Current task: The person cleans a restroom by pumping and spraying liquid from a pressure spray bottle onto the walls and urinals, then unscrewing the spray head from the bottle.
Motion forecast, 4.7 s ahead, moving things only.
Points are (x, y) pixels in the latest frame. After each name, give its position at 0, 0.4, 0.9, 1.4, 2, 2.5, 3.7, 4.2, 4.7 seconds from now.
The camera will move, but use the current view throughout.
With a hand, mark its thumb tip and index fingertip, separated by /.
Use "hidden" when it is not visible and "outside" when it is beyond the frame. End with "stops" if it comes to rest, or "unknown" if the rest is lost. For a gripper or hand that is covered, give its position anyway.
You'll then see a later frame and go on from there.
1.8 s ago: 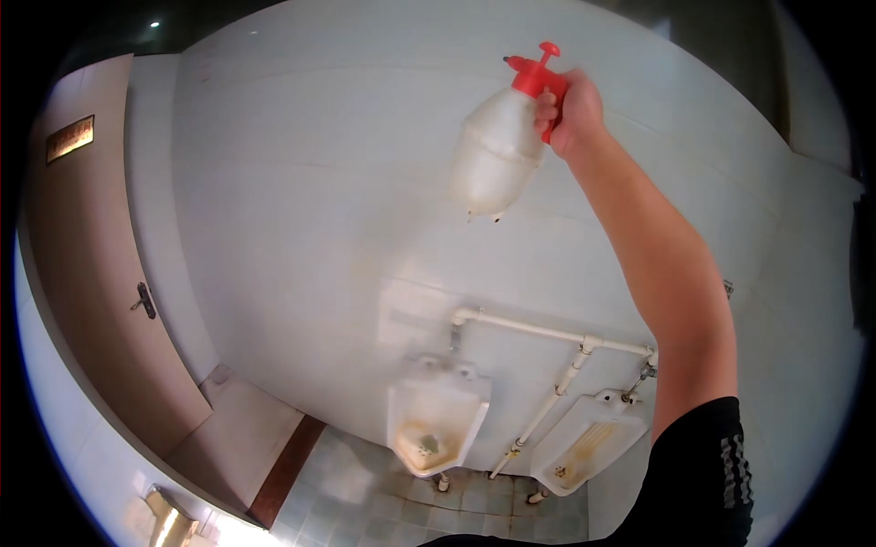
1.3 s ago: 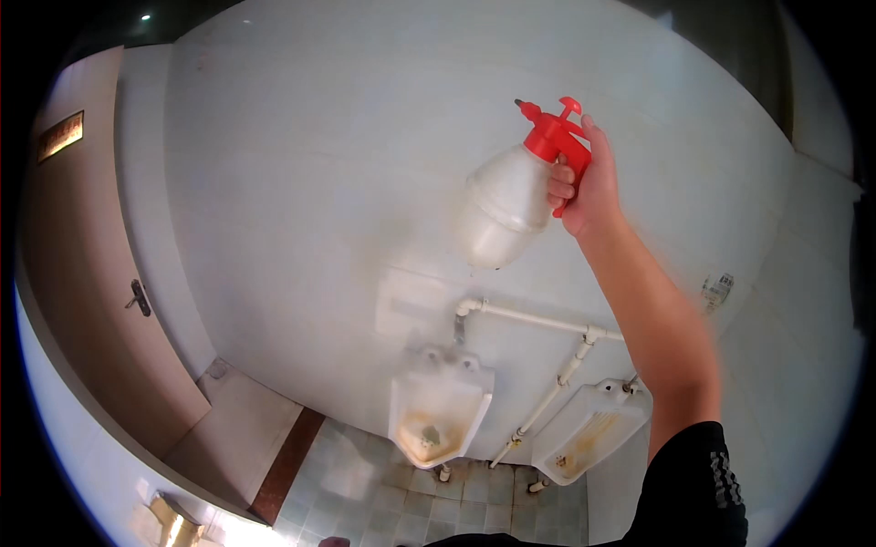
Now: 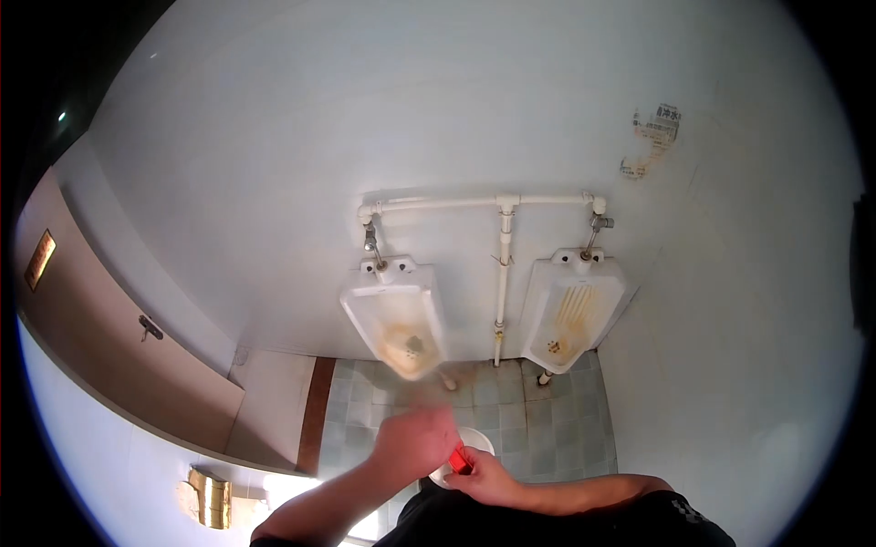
white pressure spray bottle with red pump head: (463, 455) (444, 440) (415, 423) (410, 421) (419, 425) (424, 424) (540, 348) (597, 332) (599, 322)
left hand: (448, 425)/(441, 419) (417, 418)/(412, 411) (378, 395)/(374, 391) (372, 390)/(375, 378) (362, 391)/(368, 379) (387, 397)/(397, 386) (367, 452)/(359, 454) (353, 501)/(352, 500) (374, 485)/(370, 490)
right hand: (445, 480)/(446, 464) (416, 464)/(419, 444) (388, 447)/(395, 434) (382, 446)/(395, 435) (392, 453)/(400, 441) (397, 449)/(402, 435) (555, 334)/(548, 343) (623, 306)/(614, 314) (624, 288)/(618, 301)

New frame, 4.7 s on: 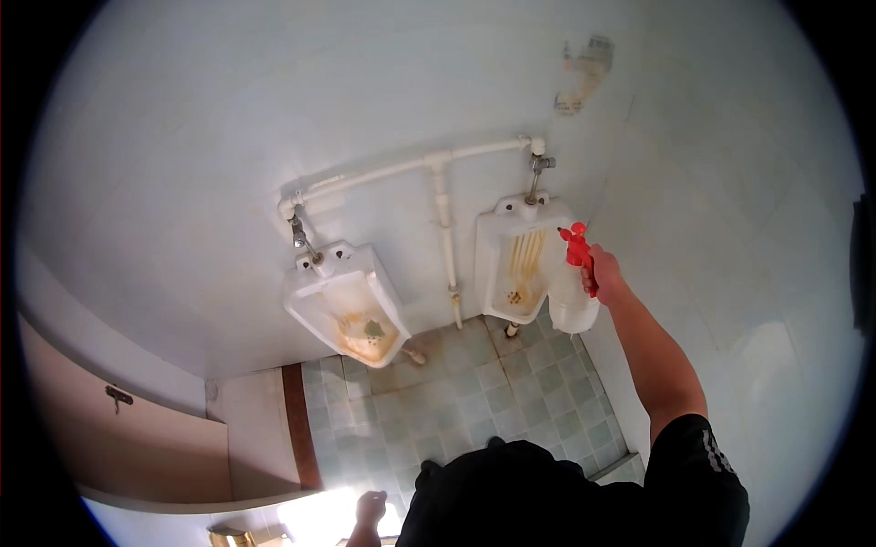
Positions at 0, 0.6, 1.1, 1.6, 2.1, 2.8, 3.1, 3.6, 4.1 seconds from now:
white pressure spray bottle with red pump head: (574, 284) (555, 288) (364, 336) (317, 347) (294, 351) (331, 336) (327, 327) (363, 345) (399, 381)
left hand: (383, 493)/(381, 497) (380, 503)/(379, 507) (365, 524)/(364, 525) (348, 541)/(350, 541) (333, 529)/(336, 531) (333, 528)/(337, 527) (341, 528)/(341, 526) (346, 525)/(346, 527) (357, 512)/(357, 514)
right hand: (596, 244)/(592, 259) (569, 242)/(562, 256) (372, 296)/(369, 310) (312, 312)/(311, 325) (284, 312)/(284, 327) (329, 292)/(325, 306) (333, 291)/(331, 303) (368, 306)/(364, 319) (404, 346)/(402, 359)

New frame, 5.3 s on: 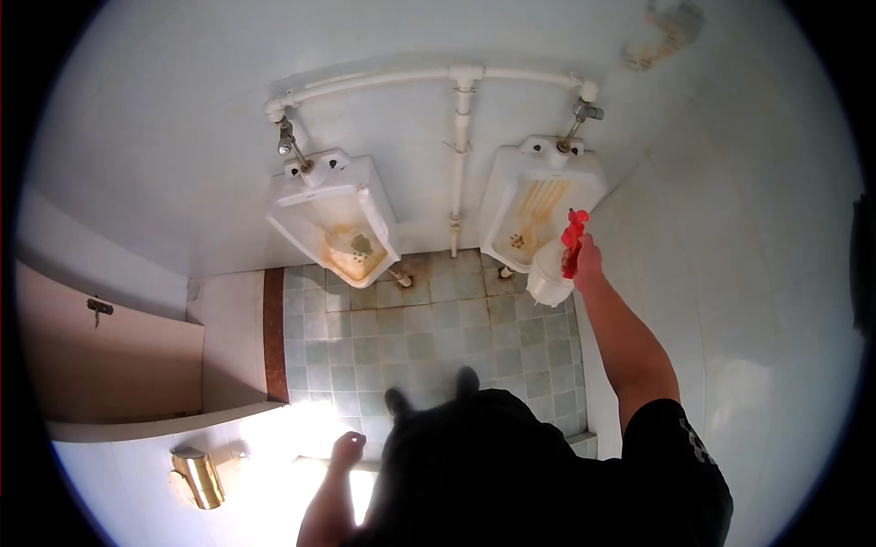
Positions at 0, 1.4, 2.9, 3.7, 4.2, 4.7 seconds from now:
white pressure spray bottle with red pump head: (556, 265) (562, 280) (698, 126) (145, 215) (134, 223) (114, 228)
left hand: (364, 437)/(360, 437) (368, 436)/(364, 436) (363, 426)/(365, 427) (265, 439)/(270, 443) (221, 386)/(225, 388) (138, 298)/(142, 296)
right hand: (582, 235)/(572, 242) (587, 251)/(577, 259) (743, 97)/(730, 105) (142, 167)/(141, 183) (131, 194)/(132, 204) (115, 210)/(115, 220)

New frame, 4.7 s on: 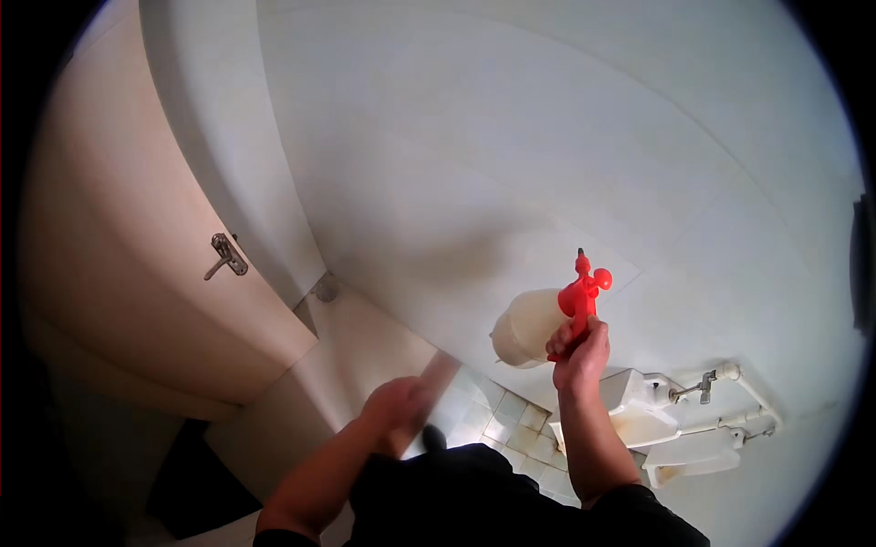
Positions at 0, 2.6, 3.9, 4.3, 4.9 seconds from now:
white pressure spray bottle with red pump head: (542, 321) (225, 71) hidden hidden (728, 276)
left hand: (425, 398)/(419, 388) (176, 344)/(176, 352) unknown
right hand: (594, 318)/(574, 326) (252, 20)/(243, 34) unknown

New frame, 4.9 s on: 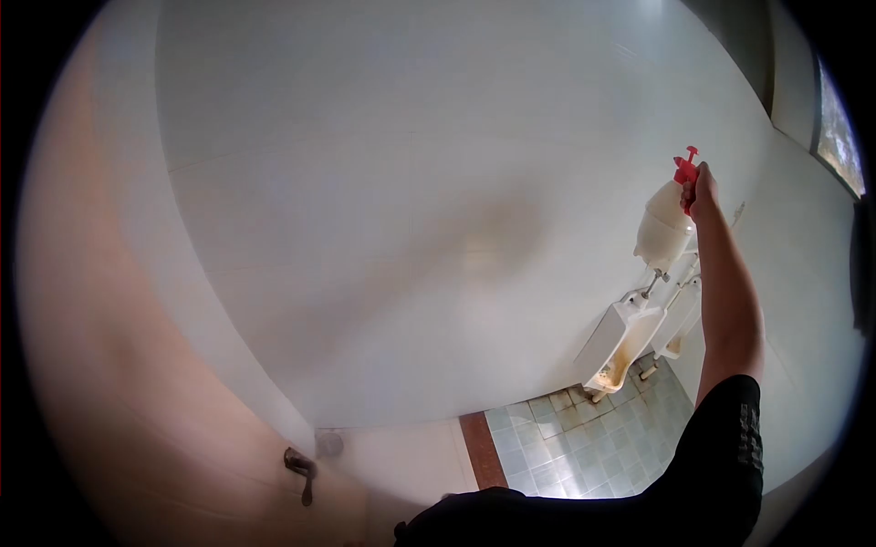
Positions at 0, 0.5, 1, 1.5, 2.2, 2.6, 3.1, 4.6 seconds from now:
white pressure spray bottle with red pump head: (669, 216) (583, 361) (431, 425) (382, 430) (401, 430) (521, 403) (561, 390) (450, 470)
left hand: (361, 546)/outside outside outside outside outside outside outside (426, 463)/(422, 455)
right hand: (698, 164)/(688, 174) (602, 328)/(592, 337) (433, 405)/(428, 414) (387, 417)/(381, 425) (417, 409)/(414, 418) (528, 383)/(521, 389) (562, 372)/(562, 379) (438, 497)/(431, 481)

